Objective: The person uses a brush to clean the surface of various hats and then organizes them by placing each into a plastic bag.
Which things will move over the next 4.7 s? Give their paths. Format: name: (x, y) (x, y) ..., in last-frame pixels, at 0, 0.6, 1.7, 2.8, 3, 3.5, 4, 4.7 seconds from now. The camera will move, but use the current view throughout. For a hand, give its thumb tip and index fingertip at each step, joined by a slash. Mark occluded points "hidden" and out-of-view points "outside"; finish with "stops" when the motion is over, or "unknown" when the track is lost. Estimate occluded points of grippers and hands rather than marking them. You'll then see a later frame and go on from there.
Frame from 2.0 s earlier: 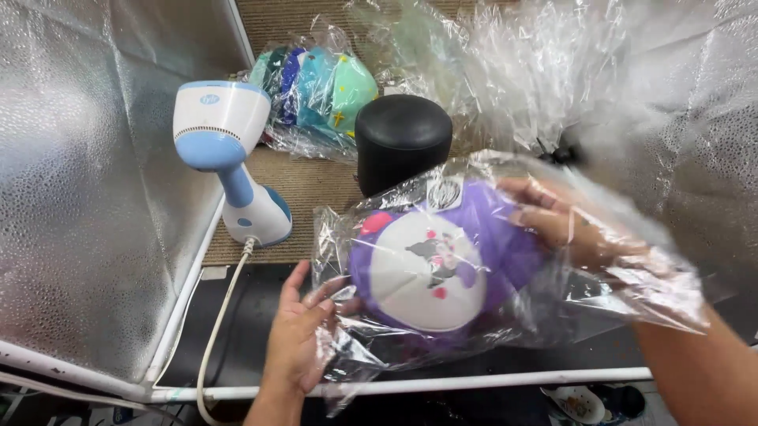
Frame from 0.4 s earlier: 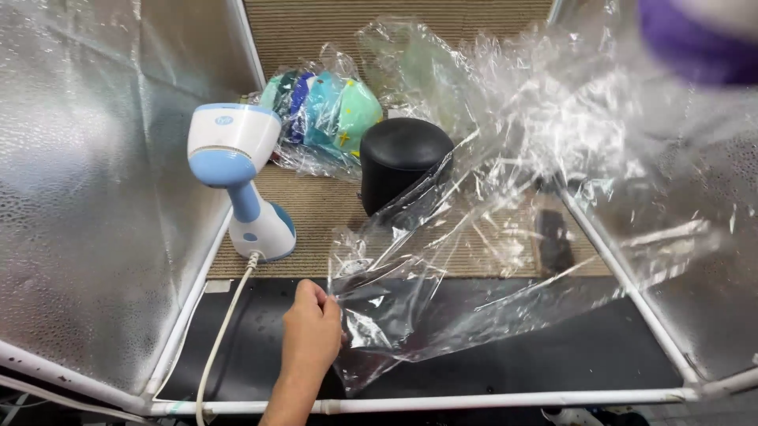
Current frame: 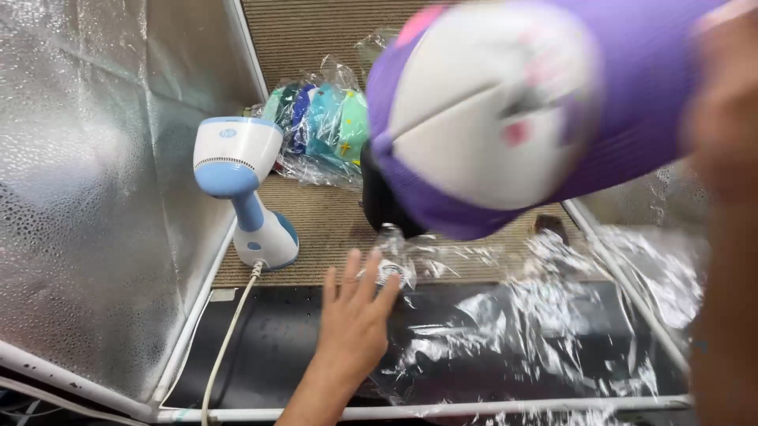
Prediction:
purple and white cartoon cap: (521, 112) (384, 156) (420, 194) (412, 189) (409, 190) (410, 197) (408, 203) (408, 194)
clear plastic bag with round logo sticker: (521, 325) (434, 289) stops
left hand: (371, 312)/(384, 279) (360, 201)/(342, 187) (377, 182)/(377, 181) (381, 130)/(373, 134) (379, 132)/(372, 134) (388, 134)/(382, 145) (382, 137)/(369, 154) (377, 138)/(371, 144)
right hand: (650, 36)/(643, 12) (447, 190)/(455, 146) (448, 183)/(436, 187) (420, 113)/(417, 116) (414, 119)/(412, 123) (417, 126)/(408, 128) (413, 135)/(411, 139) (424, 130)/(420, 130)

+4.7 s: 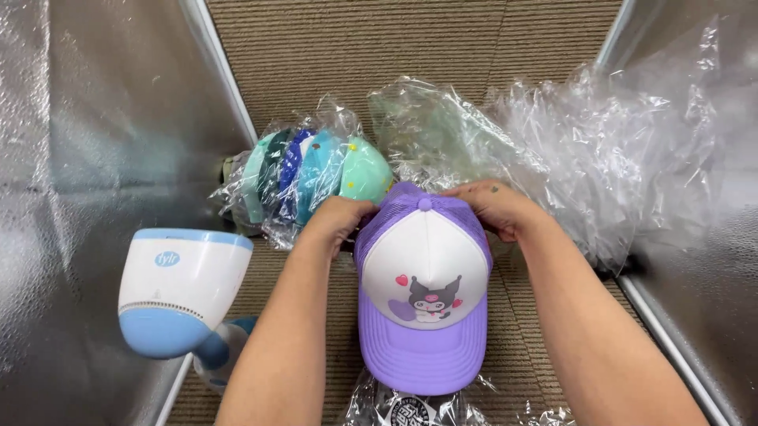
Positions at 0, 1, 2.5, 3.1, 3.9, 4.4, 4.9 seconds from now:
clear plastic bag with round logo sticker: (450, 408) (450, 408) (450, 408) outside outside outside outside
left hand: (384, 210)/(376, 212) (382, 229)/(384, 232) (388, 323)/(355, 301) outside unknown
right hand: (445, 203)/(439, 199) (460, 211)/(450, 209) (491, 359)/(508, 330) (520, 419)/(548, 377) outside outside outside

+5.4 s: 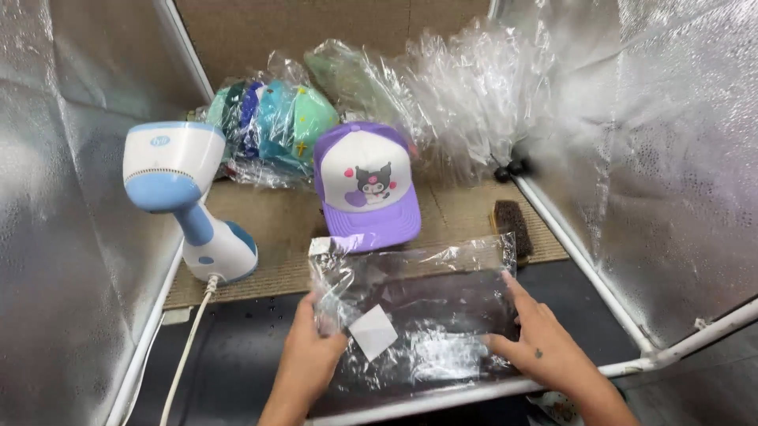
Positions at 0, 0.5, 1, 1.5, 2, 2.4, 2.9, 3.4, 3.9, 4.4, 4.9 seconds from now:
purple and white cartoon cap: (367, 186) (367, 186) (367, 186) (367, 186) (367, 186) (367, 186) (367, 186) (367, 186) (375, 218) (379, 236) (377, 239)
clear plastic bag with round logo sticker: (415, 314) (290, 237) (324, 112) (344, 36) (339, 81) (354, 83) (343, 88) (340, 95) stops
left hand: (337, 338)/(319, 294) (238, 278)/(240, 233) unknown
right hand: (490, 336)/(507, 272) (404, 182)/(402, 135) (318, 97)/(318, 89) (392, 66)/(409, 82) (359, 37)/(353, 36) (374, 124)/(368, 107) (361, 99)/(355, 97) (399, 129)/(410, 147) (417, 170)/(415, 186) (426, 249)/(428, 223) (433, 240)/(429, 218)

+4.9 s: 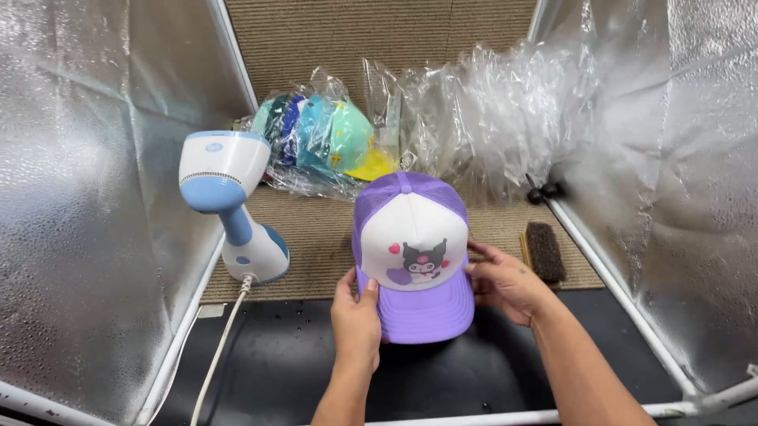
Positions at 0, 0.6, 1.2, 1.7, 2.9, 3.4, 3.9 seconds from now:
wooden brush with dark bristles: (542, 252) (542, 252) (542, 252) (539, 254) (497, 229) (484, 213) (476, 240)
left hand: (371, 279)/(359, 266) (371, 278)/(362, 268) (367, 275)/(359, 259) (392, 276)/(359, 237) (436, 252)/(397, 212) (434, 252)/(396, 213) (401, 231)/(353, 201)
right hand: (469, 260)/(464, 237) (461, 227)/(457, 214) (462, 232)/(459, 217) (517, 274)/(557, 241) (489, 196)/(502, 194) (474, 190)/(481, 174) (469, 218)/(462, 208)

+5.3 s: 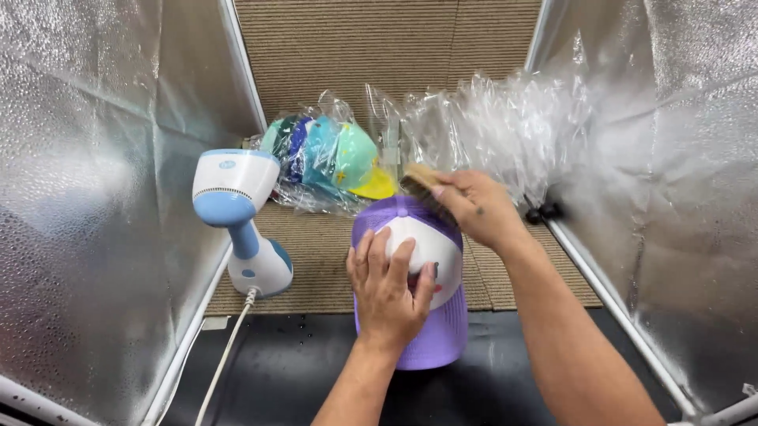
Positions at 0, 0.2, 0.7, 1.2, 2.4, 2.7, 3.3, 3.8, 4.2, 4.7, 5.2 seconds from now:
purple and white cartoon cap: (412, 278) (413, 278) (410, 278) (411, 279) (409, 281) (411, 277) (415, 289) (411, 283) (438, 275) (443, 260) (447, 274)
wooden brush with dark bristles: (431, 194) (433, 201) (466, 228) (448, 207) (471, 251) (422, 207) (436, 209) (367, 200) (346, 261) (353, 241) (401, 227)
left hand: (431, 269)/(413, 243) (431, 269)/(413, 244) (430, 270)/(412, 244) (432, 270)/(411, 244) (432, 273)/(410, 243) (432, 273)/(410, 244) (434, 244)/(400, 189) (369, 194)/(360, 187) (341, 260)/(335, 259) (357, 244)/(342, 245) (400, 251)/(386, 226)
right hand: (432, 195)/(427, 186) (430, 199)/(426, 195) (469, 236)/(468, 222) (449, 204)/(447, 203) (476, 245)/(475, 243) (437, 210)/(438, 196) (450, 219)/(456, 199) (435, 249)/(454, 224) (459, 225)/(457, 208) (453, 208)/(444, 201) (448, 212)/(437, 210)

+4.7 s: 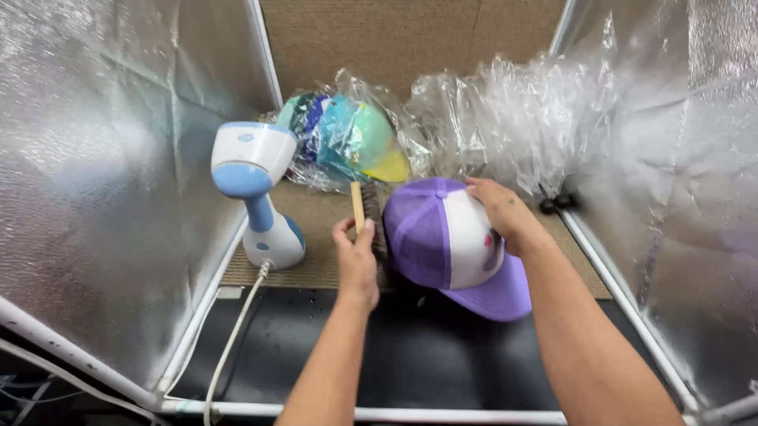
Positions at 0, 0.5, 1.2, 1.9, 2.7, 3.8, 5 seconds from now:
purple and white cartoon cap: (454, 244) (456, 258) (444, 255) (464, 257) (447, 257) (448, 255) (444, 250)
wooden brush with dark bristles: (365, 220) (414, 208) (367, 224) (445, 208) (370, 206) (378, 222) (435, 305)
left hand: (369, 223)/(353, 223) (412, 231)/(399, 206) (377, 221)/(371, 204) (443, 234)/(434, 199) (368, 214)/(361, 203) (393, 247)/(359, 214) (403, 304)/(421, 295)
right hand: (468, 193)/(459, 185) (461, 197)/(450, 195) (468, 197)/(452, 193) (459, 201)/(458, 189) (472, 191)/(469, 198) (455, 195)/(452, 195) (454, 191)/(453, 191)

